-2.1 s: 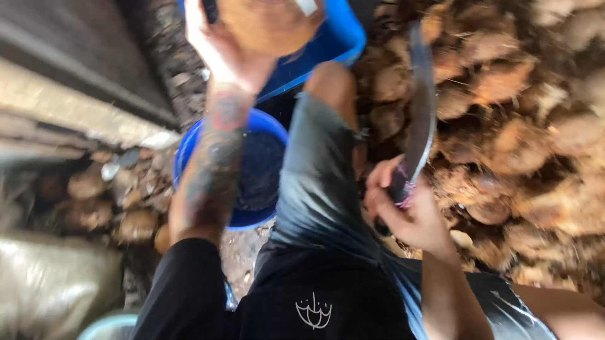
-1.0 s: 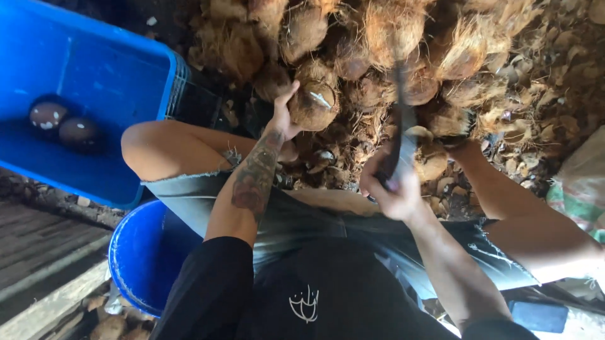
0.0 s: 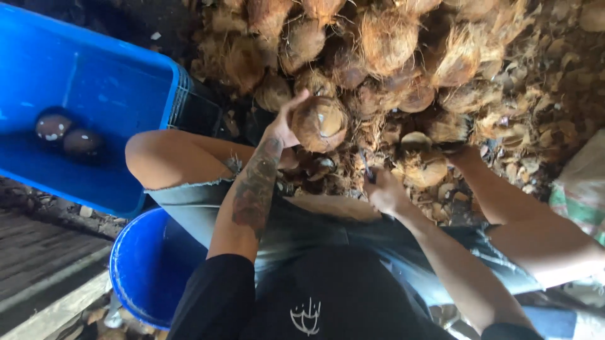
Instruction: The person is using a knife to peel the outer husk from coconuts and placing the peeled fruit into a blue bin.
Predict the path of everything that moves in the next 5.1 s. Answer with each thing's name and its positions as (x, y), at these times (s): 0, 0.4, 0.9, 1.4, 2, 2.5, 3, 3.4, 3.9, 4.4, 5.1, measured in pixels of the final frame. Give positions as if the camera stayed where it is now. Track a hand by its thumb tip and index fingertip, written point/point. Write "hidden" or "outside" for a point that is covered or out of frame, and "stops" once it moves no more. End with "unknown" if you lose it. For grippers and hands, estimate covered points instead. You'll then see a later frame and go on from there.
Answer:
round brown coconut: (320, 124) (317, 120) (312, 122) (312, 123) (316, 123) (314, 126) (319, 131) (321, 123) (315, 111) (313, 120) (290, 103)
large curved knife: (366, 165) (351, 148) (423, 184) (486, 191) (472, 219) (414, 149) (418, 154) (361, 162) (362, 156) (355, 164) (326, 127)
left hand: (308, 87)/(329, 100) (308, 95)/(321, 108) (303, 97)/(315, 111) (303, 95)/(317, 107) (300, 100)/(314, 104) (308, 102)/(319, 107) (313, 106)/(317, 107) (307, 103)/(316, 106) (291, 92)/(316, 88) (304, 105)/(312, 102) (280, 83)/(296, 90)
right hand: (364, 179)/(360, 187) (359, 183)/(359, 172) (361, 183)/(364, 185) (374, 194)/(384, 203) (368, 200)/(373, 208) (363, 194)/(363, 194) (370, 185)/(371, 191) (355, 189)/(353, 193) (357, 184)/(356, 189) (349, 184)/(350, 186) (338, 163)/(339, 170)

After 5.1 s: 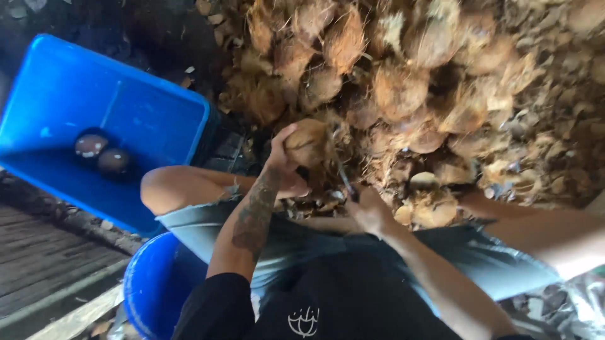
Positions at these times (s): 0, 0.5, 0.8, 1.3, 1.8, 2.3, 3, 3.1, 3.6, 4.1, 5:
round brown coconut: (307, 144) (310, 147) (313, 153) (310, 153) (317, 156) (315, 152) (311, 151) (314, 147) (315, 148) (313, 150) (311, 144)
large curved knife: (339, 168) (360, 186) (382, 183) (376, 183) (350, 183) (353, 191) (374, 182) (405, 184) (371, 181) (340, 177) (350, 187)
left hand: (300, 126)/(314, 132) (293, 122)/(314, 125) (306, 128)/(318, 133) (303, 135)/(314, 139) (308, 133)/(323, 142) (302, 129)/(320, 137) (292, 126)/(311, 128) (298, 125)/(315, 128) (299, 129)/(317, 132) (298, 132)/(315, 132) (293, 125)/(308, 123)
right hand: (349, 203)/(349, 209) (353, 206)/(351, 211) (360, 215)/(361, 214) (362, 213)/(360, 218) (349, 222)/(349, 229) (344, 219)/(348, 221) (368, 215)/(367, 220) (370, 218)/(371, 221) (363, 215)/(359, 214) (344, 228)/(344, 220) (346, 236)/(348, 233)

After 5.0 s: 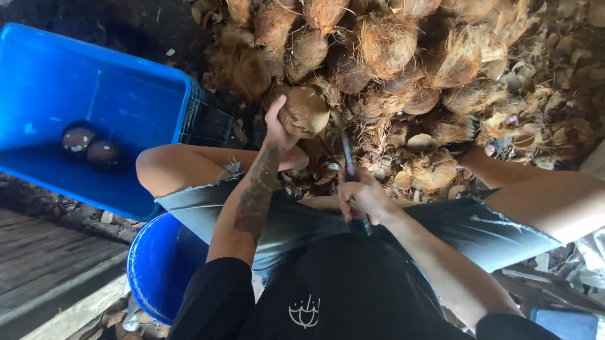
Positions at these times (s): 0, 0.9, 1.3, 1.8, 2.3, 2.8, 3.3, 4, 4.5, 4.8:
large curved knife: (345, 146) (393, 170) (381, 138) (361, 139) (336, 146) (393, 174) (434, 184) (342, 142) (388, 168) (358, 136)
left hand: (283, 91)/(298, 90) (290, 94)/(303, 100) (285, 93)/(306, 96) (258, 98)/(299, 84) (302, 99)/(308, 100) (289, 99)/(300, 99) (294, 99)/(306, 107) (293, 97)/(309, 100) (298, 93)/(309, 105) (292, 93)/(309, 102)
right hand: (345, 196)/(346, 193) (342, 176)/(342, 161) (361, 173)/(358, 176) (359, 174)/(356, 174) (339, 186)/(340, 181) (347, 191)/(345, 192) (354, 181)/(352, 183) (349, 183)/(350, 181) (349, 178)/(347, 179) (352, 173)/(351, 177)

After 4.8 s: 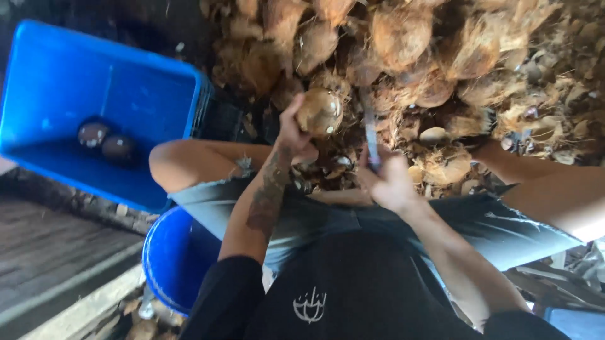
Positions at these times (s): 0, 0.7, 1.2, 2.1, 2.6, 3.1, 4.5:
large curved knife: (370, 132) (447, 154) (385, 130) (366, 158) (346, 135) (360, 136) (414, 147)
left hand: (303, 89)/(320, 98) (301, 93)/(320, 100) (295, 85)/(312, 90) (298, 86)/(314, 87) (306, 87)/(320, 91) (313, 92)/(328, 98) (305, 92)/(320, 96)
right hand: (364, 170)/(362, 174) (365, 173)/(367, 174) (365, 202)/(366, 203) (357, 184)/(360, 169) (360, 179)/(362, 175) (356, 175)/(360, 177) (372, 182)/(371, 180)

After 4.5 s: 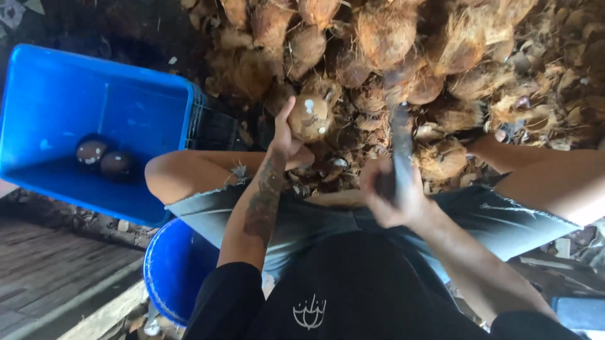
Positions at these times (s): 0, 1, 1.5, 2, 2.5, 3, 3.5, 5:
round brown coconut: (310, 117) (310, 124) (303, 111) (306, 112) (306, 117) (300, 110) (300, 115) (309, 115)
large curved knife: (401, 142) (352, 132) (360, 161) (336, 142) (405, 163) (325, 146) (330, 138) (379, 130)
left hand: (293, 97)/(309, 99) (293, 86)/(309, 89) (279, 93)/(296, 91) (291, 93)/(306, 97) (291, 97)/(303, 101) (273, 92)/(292, 81) (286, 104)/(296, 104) (286, 99)/(307, 103)
right hand: (362, 180)/(361, 177) (357, 178)/(358, 182) (355, 183)/(356, 187) (352, 179)/(354, 164) (348, 173)/(347, 171) (327, 201)/(335, 204) (345, 185)/(345, 170) (357, 173)/(361, 181)

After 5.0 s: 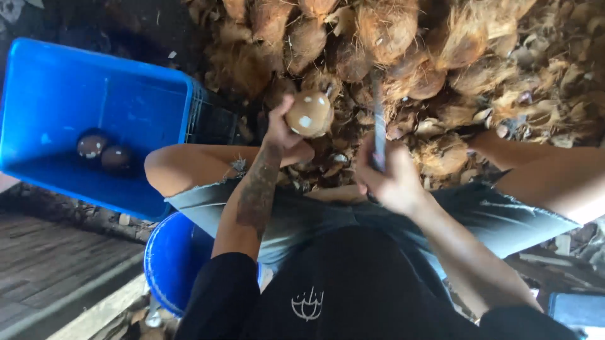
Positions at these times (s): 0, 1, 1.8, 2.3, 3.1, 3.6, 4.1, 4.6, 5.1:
round brown coconut: (309, 113) (308, 115) (307, 117) (305, 112) (308, 106) (300, 111) (308, 117) (316, 118) (319, 129)
large curved knife: (379, 127) (501, 184) (353, 155) (340, 144) (340, 131) (413, 174) (360, 120) (366, 126) (369, 135)
left hand: (287, 97)/(308, 101) (294, 94)/(307, 97) (284, 96)/(304, 90) (289, 96)/(304, 94) (292, 91)/(305, 87) (281, 89)/(290, 94) (288, 94)/(306, 92) (293, 92)/(314, 93) (297, 103)/(322, 107)
right hand: (357, 171)/(361, 179) (357, 199)/(361, 195) (347, 178)/(349, 180) (358, 172)/(358, 174) (344, 176)/(349, 185) (347, 181)/(349, 177) (353, 162)/(354, 136) (368, 163)/(371, 151) (384, 141)/(390, 130)

